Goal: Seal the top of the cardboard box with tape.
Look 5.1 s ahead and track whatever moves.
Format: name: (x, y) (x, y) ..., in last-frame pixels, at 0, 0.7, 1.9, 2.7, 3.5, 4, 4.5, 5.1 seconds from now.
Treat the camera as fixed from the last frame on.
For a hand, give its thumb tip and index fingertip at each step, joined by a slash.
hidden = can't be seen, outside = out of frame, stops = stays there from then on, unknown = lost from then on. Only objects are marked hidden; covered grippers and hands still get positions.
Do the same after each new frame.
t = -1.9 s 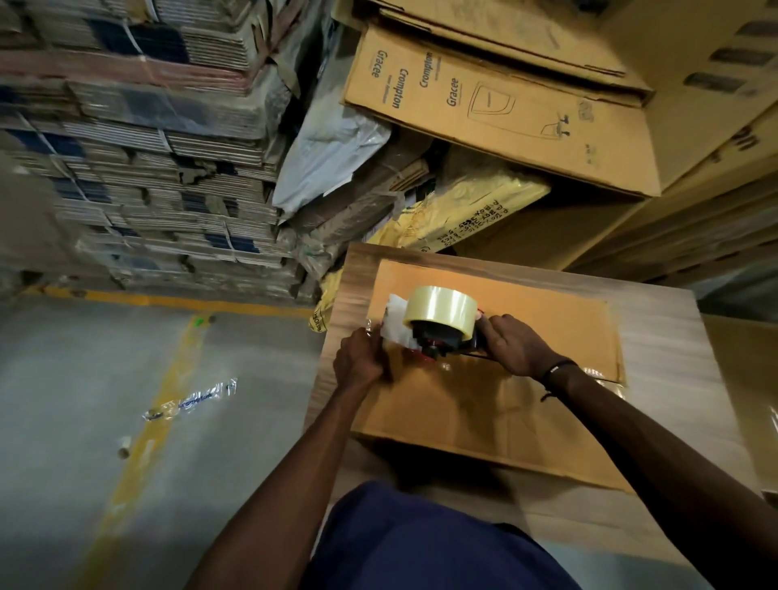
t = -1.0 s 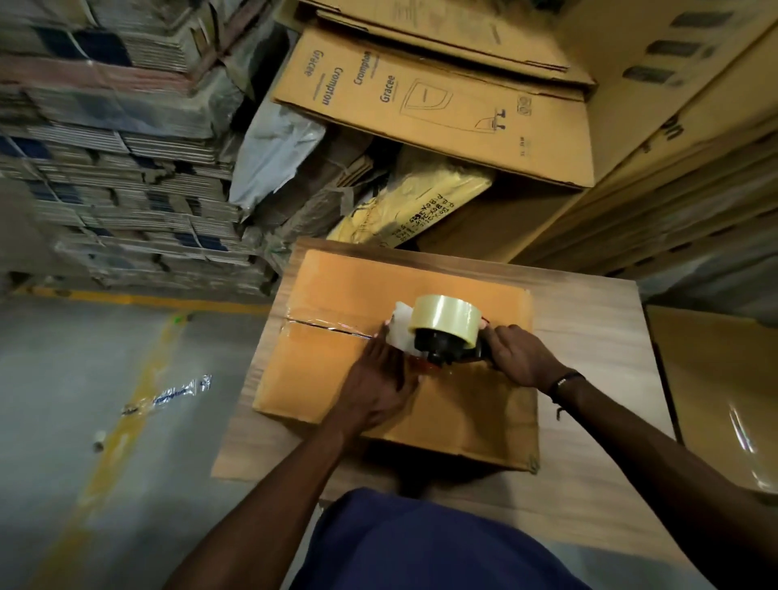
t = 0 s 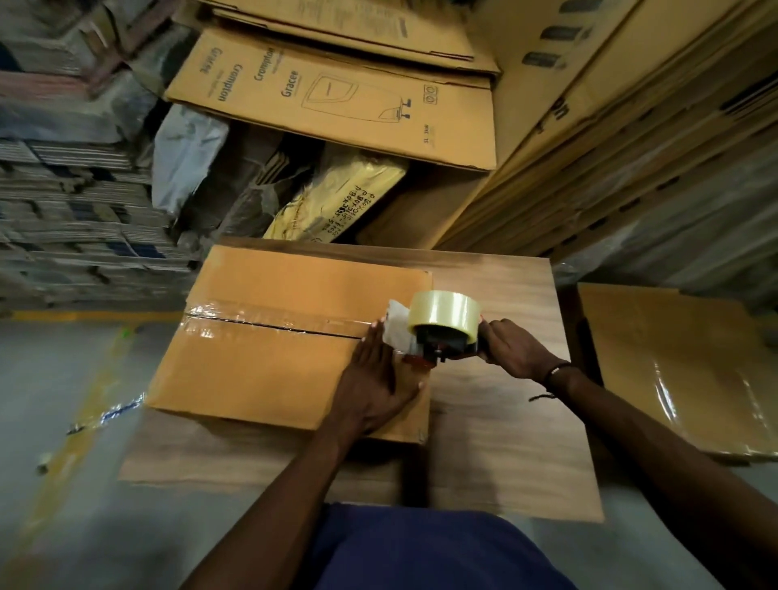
red tape dispenser with clear tape roll: (442, 330) (462, 342) (458, 336) (460, 332) (460, 335) (461, 334) (464, 344) (501, 334)
left hand: (419, 382)/(389, 327) (440, 336)/(419, 337) (474, 299)/(435, 313) (468, 294)/(438, 322) (469, 305)/(440, 316) (469, 292)/(431, 317) (466, 324)/(427, 320) (451, 317)/(434, 328)
right hand: (478, 343)/(479, 329) (507, 327)/(503, 317) (489, 313)/(495, 326) (487, 310)/(487, 303) (488, 313)/(495, 328) (485, 303)/(505, 349) (490, 331)/(503, 351) (515, 364)/(522, 378)

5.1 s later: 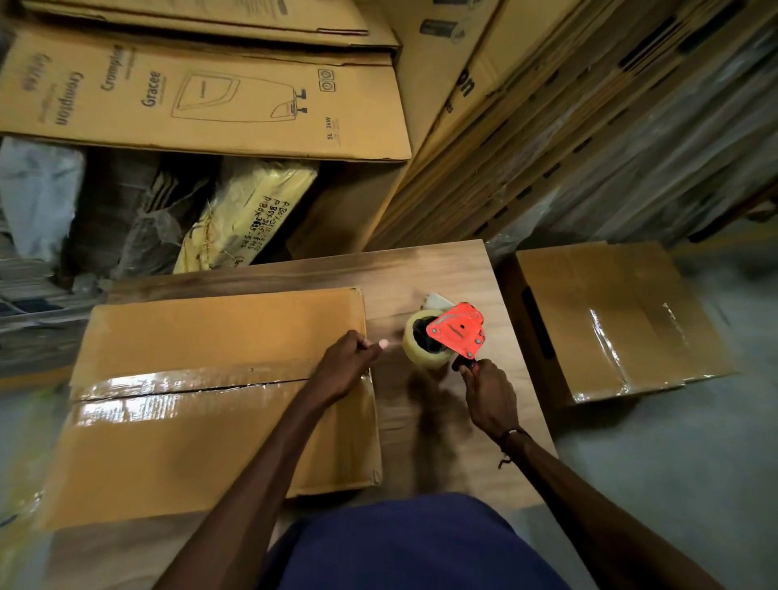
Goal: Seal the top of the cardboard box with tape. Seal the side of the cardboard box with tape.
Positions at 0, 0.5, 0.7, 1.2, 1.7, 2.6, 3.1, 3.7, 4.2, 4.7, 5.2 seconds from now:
brown cardboard box: (219, 392) (219, 392) (219, 392) (224, 396) (224, 397) (236, 392) (232, 396) (237, 405) (269, 350) (276, 338) (270, 338)
red tape dispenser with clear tape roll: (445, 336) (444, 358) (447, 364) (446, 374) (446, 374) (446, 374) (446, 374) (446, 374) (446, 374) (446, 374) (441, 366)
left hand: (386, 341)/(372, 354) (355, 332)/(365, 347) (335, 343)/(344, 352) (305, 383)/(308, 374) (267, 410)/(269, 386) (213, 441)/(208, 388) (160, 481)/(115, 444) (257, 472)/(172, 471) (199, 399)/(183, 372) (209, 369)/(191, 338) (269, 353)/(269, 326)
right hand: (463, 367)/(473, 378) (462, 402)/(468, 409) (460, 415)/(468, 415) (341, 383)/(356, 364) (336, 385)/(381, 354) (253, 427)/(250, 390) (308, 383)/(306, 350) (297, 349)/(298, 313) (333, 384)/(352, 349) (323, 386)/(353, 354) (411, 388)/(435, 375)

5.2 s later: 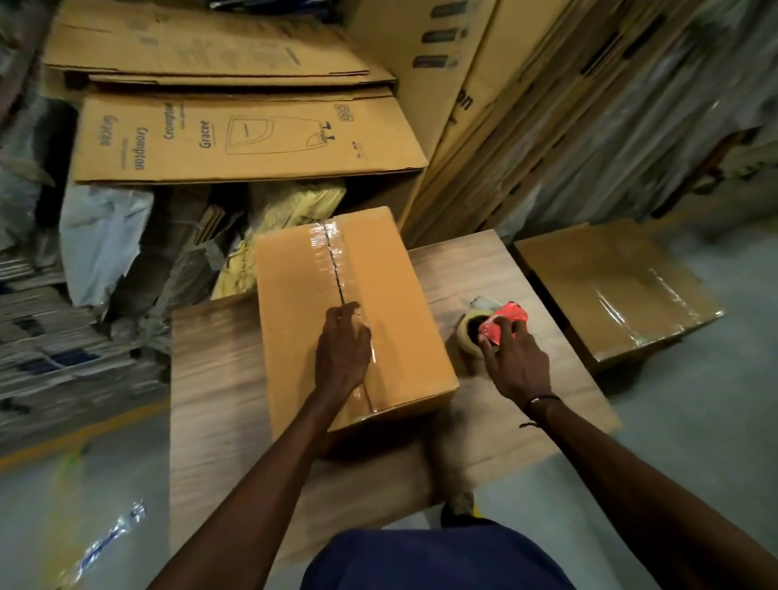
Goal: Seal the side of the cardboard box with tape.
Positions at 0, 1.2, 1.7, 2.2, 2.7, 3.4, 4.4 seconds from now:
red tape dispenser with clear tape roll: (492, 330) (484, 311) (445, 280) (351, 330) (331, 374) (385, 370) (371, 384)
left hand: (364, 326)/(358, 306) (461, 321)/(461, 322) (414, 316)/(433, 328) (313, 395)/(344, 386) (269, 434)/(281, 446) (254, 449)/(268, 455) (313, 423)/(281, 431)
right hand: (483, 340)/(499, 328) (525, 307)/(538, 328) (508, 263)/(499, 316) (404, 327)/(409, 366) (362, 370)/(385, 411) (409, 365)/(436, 411) (398, 372)/(415, 393)

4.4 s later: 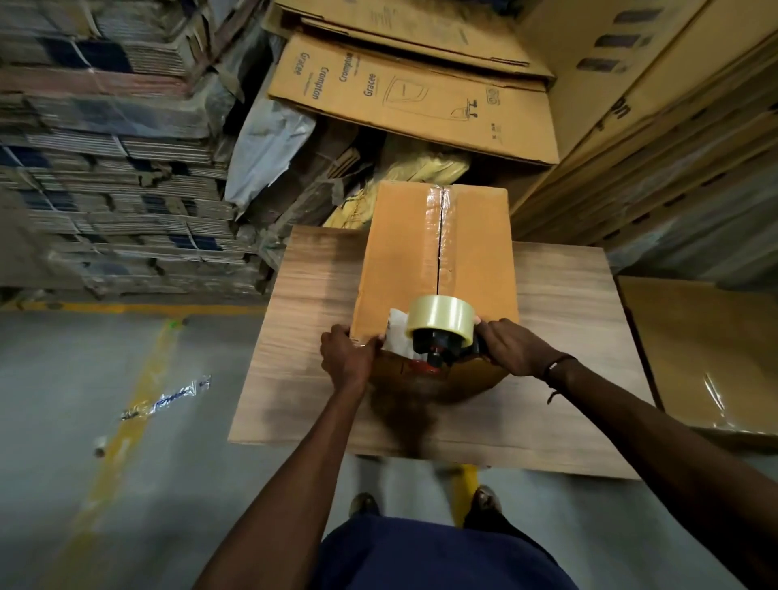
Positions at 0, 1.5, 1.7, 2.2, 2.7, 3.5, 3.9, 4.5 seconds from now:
brown cardboard box: (438, 280) (448, 281) (457, 281) (459, 275) (457, 279) (453, 272) stops
red tape dispenser with clear tape roll: (439, 332) (547, 344) (539, 344) (538, 335) (537, 339) (559, 336) (578, 339) (570, 351)
left hand: (382, 340)/(354, 337) (489, 350)/(465, 325) (520, 315)/(507, 343) (553, 290)/(540, 312) (539, 300)/(543, 321) (560, 301)/(531, 330) (558, 307)/(528, 324) (530, 317)/(525, 327)
right hand: (475, 315)/(479, 347) (596, 325)/(614, 365) (588, 321)/(594, 352) (577, 310)/(589, 340) (586, 318)/(578, 341) (603, 320)/(621, 351) (607, 368)/(615, 381) (594, 397)/(595, 399)

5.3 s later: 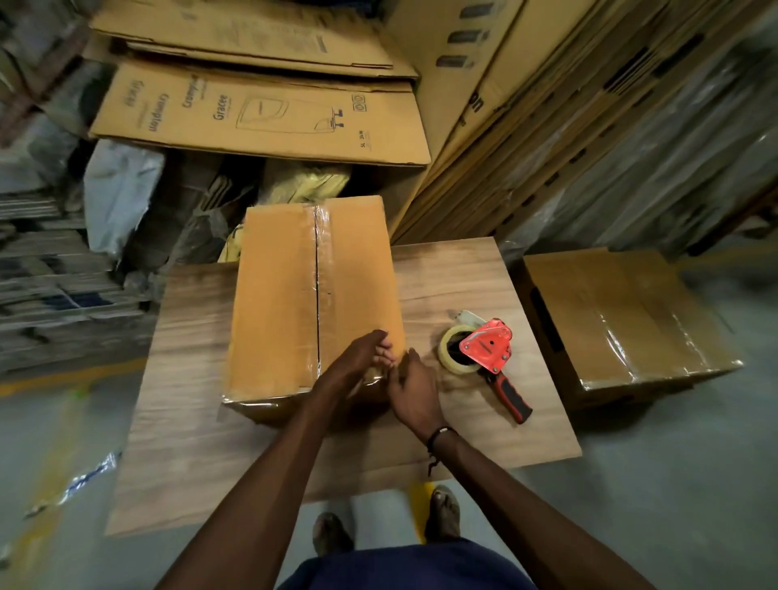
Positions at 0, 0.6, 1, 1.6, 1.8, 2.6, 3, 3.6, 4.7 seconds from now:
left hand: (383, 333)/(392, 350) (335, 338)/(337, 340) (315, 388)/(317, 381) (305, 407)/(315, 376) (312, 394)/(318, 363) (242, 413)/(241, 372) (221, 410)/(238, 373) (226, 402)/(236, 367) (266, 387)/(228, 378)
right hand: (396, 369)/(399, 365) (374, 350)/(371, 338) (336, 384)/(334, 378) (361, 390)/(342, 368) (341, 391)/(328, 357) (400, 389)/(386, 355) (404, 378)/(378, 358) (405, 381)/(376, 358) (362, 377)/(405, 342)

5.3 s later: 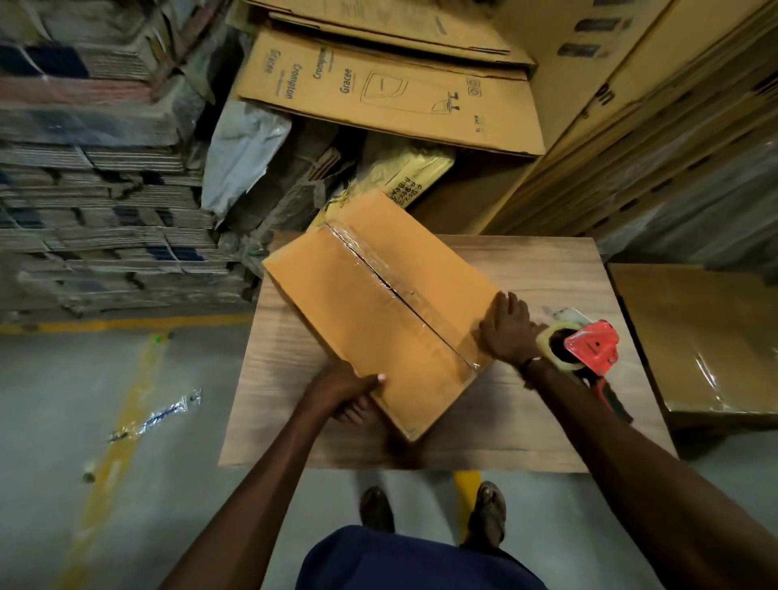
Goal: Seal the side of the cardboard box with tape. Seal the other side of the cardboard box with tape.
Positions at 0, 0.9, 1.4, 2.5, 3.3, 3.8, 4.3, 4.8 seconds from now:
brown cardboard box: (391, 307) (387, 294) (391, 292) (433, 299) (444, 277) (438, 282) stops
red tape dispenser with clear tape roll: (581, 349) (581, 349) (581, 349) (581, 349) (581, 349) (581, 349) (568, 344) (632, 313)
left hand: (384, 374)/(365, 402) (328, 287)/(282, 264) (371, 356)/(323, 345) (395, 361)/(351, 322) (429, 336)/(380, 309) (568, 311)/(553, 315) (563, 324)/(566, 322) (561, 315)/(562, 322)
right hand: (474, 322)/(501, 297) (402, 382)/(410, 336) (473, 317)/(475, 287) (482, 316)/(498, 295) (492, 315)/(500, 290) (611, 375)/(625, 381) (593, 380)/(595, 386) (690, 312)/(677, 356)

